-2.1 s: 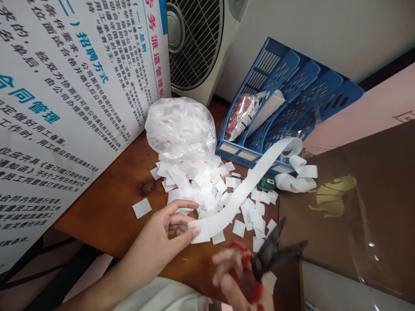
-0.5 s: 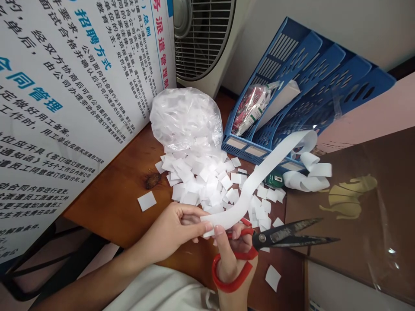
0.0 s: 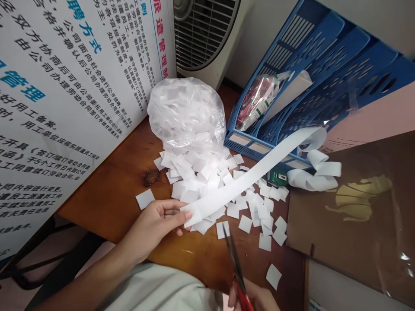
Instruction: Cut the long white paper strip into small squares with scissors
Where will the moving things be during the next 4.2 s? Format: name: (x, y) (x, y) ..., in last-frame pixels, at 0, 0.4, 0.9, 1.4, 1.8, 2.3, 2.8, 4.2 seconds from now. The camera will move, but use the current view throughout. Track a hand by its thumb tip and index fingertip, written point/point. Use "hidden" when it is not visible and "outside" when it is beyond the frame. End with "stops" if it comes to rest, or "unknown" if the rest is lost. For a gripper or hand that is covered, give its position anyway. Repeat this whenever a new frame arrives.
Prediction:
red-handled scissors: (246, 248) (233, 251) (218, 255) (217, 254) (216, 255) (216, 255) (260, 256) (260, 253)
long white paper strip: (263, 168) (265, 171) (266, 170) (265, 170) (265, 169) (268, 166) (276, 159) (273, 153)
left hand: (195, 211)/(197, 212) (199, 219)/(199, 220) (202, 217)/(201, 223) (200, 217)/(200, 225) (200, 217)/(200, 223) (203, 220)/(199, 225) (206, 208)/(203, 208) (210, 212)/(212, 216)

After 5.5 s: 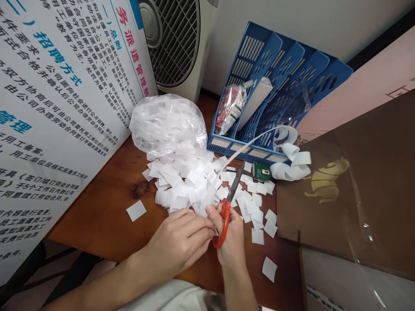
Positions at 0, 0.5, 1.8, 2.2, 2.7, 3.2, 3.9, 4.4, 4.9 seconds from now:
red-handled scissors: (228, 205) (257, 211) (254, 220) (255, 221) hidden hidden (216, 251) stops
long white paper strip: (243, 149) (253, 158) (250, 164) (251, 163) (247, 165) stops
small white paper square: hidden (204, 243) (208, 217) (208, 218) (194, 213) (195, 216) stops
left hand: (209, 234)/(215, 238) (202, 233)/(203, 239) (213, 219)/(212, 213) (212, 218)/(211, 214) (196, 211)/(195, 210) (196, 215)/(197, 215) (197, 217)/(198, 218) stops
right hand: (206, 210)/(218, 216) (224, 210)/(234, 220) (222, 218)/(232, 229) (221, 218)/(231, 229) unknown

